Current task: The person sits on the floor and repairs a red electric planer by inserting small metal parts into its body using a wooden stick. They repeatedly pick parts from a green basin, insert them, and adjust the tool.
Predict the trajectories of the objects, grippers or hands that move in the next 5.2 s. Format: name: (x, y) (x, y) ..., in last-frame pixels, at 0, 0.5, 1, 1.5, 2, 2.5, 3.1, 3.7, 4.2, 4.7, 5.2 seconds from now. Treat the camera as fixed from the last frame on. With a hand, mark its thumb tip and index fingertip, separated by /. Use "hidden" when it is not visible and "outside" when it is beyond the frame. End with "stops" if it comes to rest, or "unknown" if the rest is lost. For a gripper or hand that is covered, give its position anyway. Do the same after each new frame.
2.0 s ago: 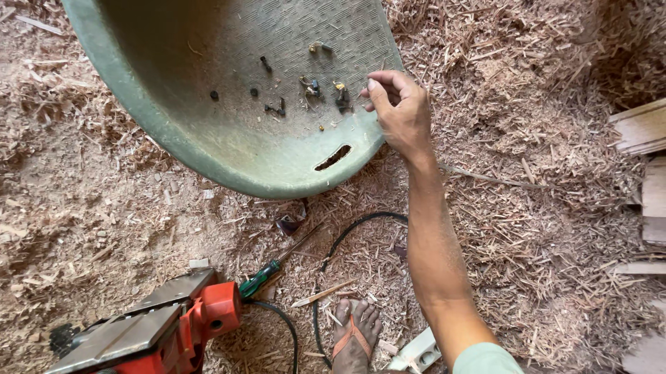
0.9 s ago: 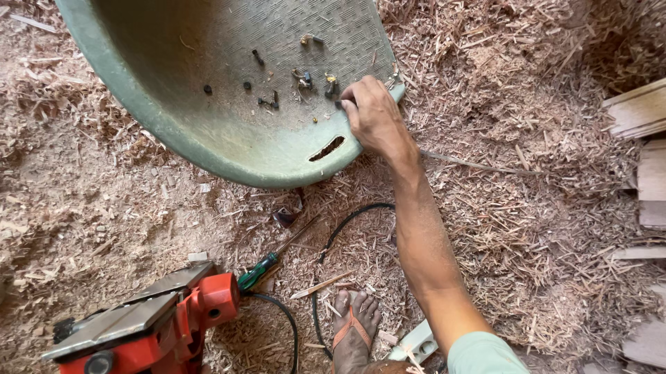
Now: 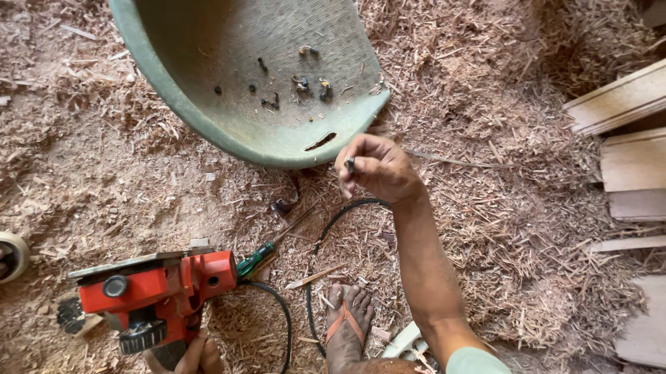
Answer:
red electric planer: (156, 301) (151, 292) (152, 290) (158, 257) (161, 249) (181, 216) (191, 208) (178, 199) (174, 198) (179, 198) (187, 207)
small black cap: (350, 165) (340, 182) (317, 215) hidden hidden hidden hidden hidden hidden hidden hidden
small dark screw-like metal part: (262, 65) (262, 65) (262, 65) (262, 65) (262, 65) (262, 65) (262, 65) (262, 65) (291, 113) (329, 176) (335, 209)
left hand: (213, 332)/(207, 324) (205, 338)/(198, 328) (211, 333)/(203, 331) (212, 325)/(205, 316) (206, 315)/(201, 306) (202, 240)/(198, 233) (206, 220)/(199, 222) (202, 223)/(191, 225) (202, 217)/(190, 218) (201, 218)/(193, 218) (205, 229)/(198, 228)
right hand: (357, 162)/(350, 164) (349, 176)/(338, 177) (320, 226)/(304, 218) (276, 301)/(268, 296) (288, 304)/(285, 298) (297, 298)/(296, 296) (323, 157)/(317, 167) (264, 74)/(268, 68) (256, 80)/(264, 85) (340, 176)/(325, 186) (343, 211)/(335, 217)

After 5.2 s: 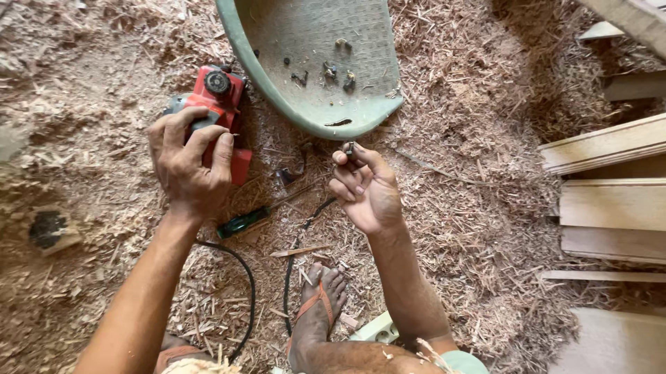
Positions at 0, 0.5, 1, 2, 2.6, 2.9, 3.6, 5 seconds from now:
small dark screw-like metal part: (351, 152) (329, 207) (315, 218) (258, 258) hidden hidden hidden (271, 299)
left hand: (227, 136)/(221, 133) (269, 209)/(282, 199) (263, 224)/(280, 223) (251, 257)/(255, 268) (243, 294)/(241, 302) (240, 300)/(236, 311) (252, 277)/(254, 296) (266, 294)/(256, 304)
right hand: (361, 149)/(352, 152) (341, 200)/(334, 208) (329, 216)/(319, 214) (263, 270)/(265, 257) (260, 298)/(264, 287) (258, 305)/(261, 296) (266, 294)/(271, 285) (285, 296)/(289, 301)

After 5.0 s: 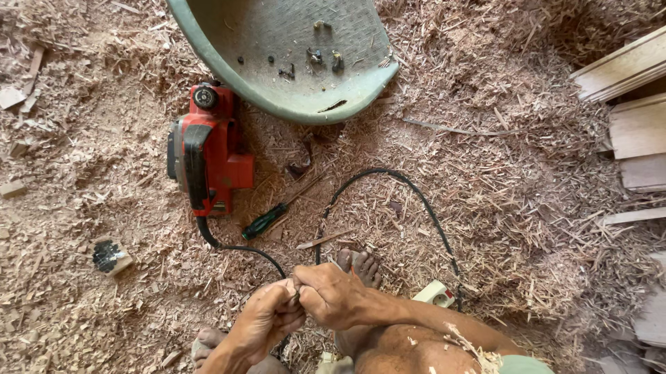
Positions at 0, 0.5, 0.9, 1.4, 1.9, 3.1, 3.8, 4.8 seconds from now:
small dark screw-like metal part: (295, 295) (294, 289) (293, 285) (292, 278) (315, 238) hidden hidden (324, 205)
left hand: (290, 290)/(282, 302) (292, 294)/(286, 308) (295, 294)/(298, 312) (279, 274)/(276, 290) (280, 235)/(274, 254) (325, 111)/(310, 145) (440, 331)/(412, 339) (255, 227)/(285, 216)
right hand: (304, 292)/(309, 296) (306, 299)/(308, 298) (306, 307)/(309, 299) (300, 277)/(297, 280) (314, 229)/(312, 242) (379, 115)/(365, 126) (316, 214)/(310, 216) (338, 202)/(327, 199)

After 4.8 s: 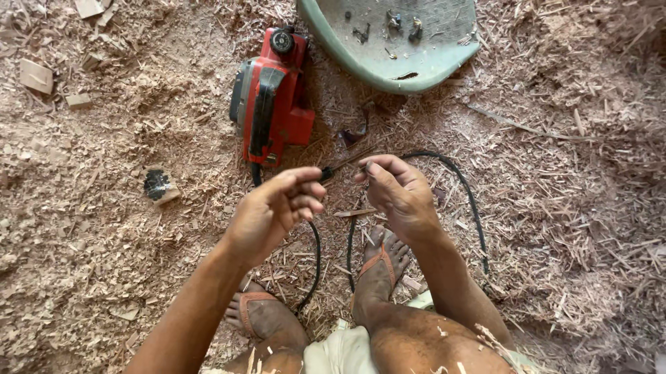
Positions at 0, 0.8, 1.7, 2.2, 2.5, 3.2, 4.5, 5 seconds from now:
red electric planer: (271, 101) (271, 101) (271, 101) (286, 93) (230, 107) (252, 169) stops
small dark screw-like metal part: (363, 168) (349, 185) hidden hidden hidden (296, 187) hidden hidden
left hand: (291, 176)/(321, 172) (306, 185)/(315, 169) (315, 189)/(316, 156) (290, 67)/(279, 53) (244, 149)/(217, 131) (269, 220)/(239, 208) (278, 222)/(240, 211) (279, 220)/(241, 210)
right hand: (379, 168)/(367, 163) (363, 184)/(354, 178) (340, 200)/(340, 200) (346, 194)/(346, 195) (350, 184)/(350, 187) (304, 189)/(303, 181) (298, 196)/(294, 184) (296, 193)/(290, 181)

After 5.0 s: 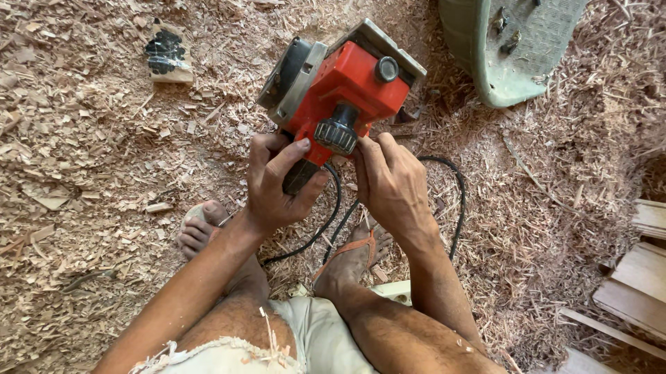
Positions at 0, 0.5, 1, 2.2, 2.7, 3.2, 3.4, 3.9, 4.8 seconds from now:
red electric planer: (333, 100) (332, 102) (335, 101) (332, 102) (335, 101) (336, 103) (335, 102) (341, 99) (343, 80)
small black cap: hidden hidden hidden hidden hidden hidden hidden (380, 166) (372, 140)
left hand: (326, 175)/(301, 143) (326, 177)/(301, 145) (326, 176)/(301, 145) (327, 177)/(301, 145) (328, 177)/(302, 145) (328, 179)/(303, 145) (328, 178)/(303, 147) (331, 173)/(306, 141) (334, 155)/(313, 123)
right hand: (356, 153)/(360, 138) (352, 156)/(359, 139) (351, 154)/(359, 140) (351, 158)/(363, 140) (356, 153)/(362, 138) (352, 153)/(359, 137) (361, 159)/(368, 142) (390, 163)/(380, 148) (379, 145)/(375, 128)

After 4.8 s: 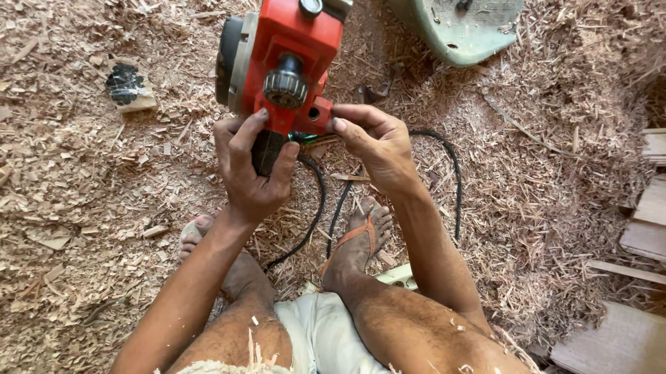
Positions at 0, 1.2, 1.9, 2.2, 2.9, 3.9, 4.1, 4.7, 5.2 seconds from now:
red electric planer: (281, 68) (272, 77) stops
small black cap: (333, 124) (311, 104) (311, 105) (311, 104) (309, 103) (309, 103) (310, 104) (307, 107) (306, 108)
left hand: (294, 145)/(260, 116) (291, 133)/(262, 100) stops
right hand: (340, 127)/(335, 111) (324, 107)/(314, 88) (330, 107)/(316, 88) (331, 106)/(318, 86) (326, 107)/(317, 88) (316, 108)/(313, 95) (318, 107)/(315, 92) (326, 106)/(336, 102) (333, 103)/(342, 125)

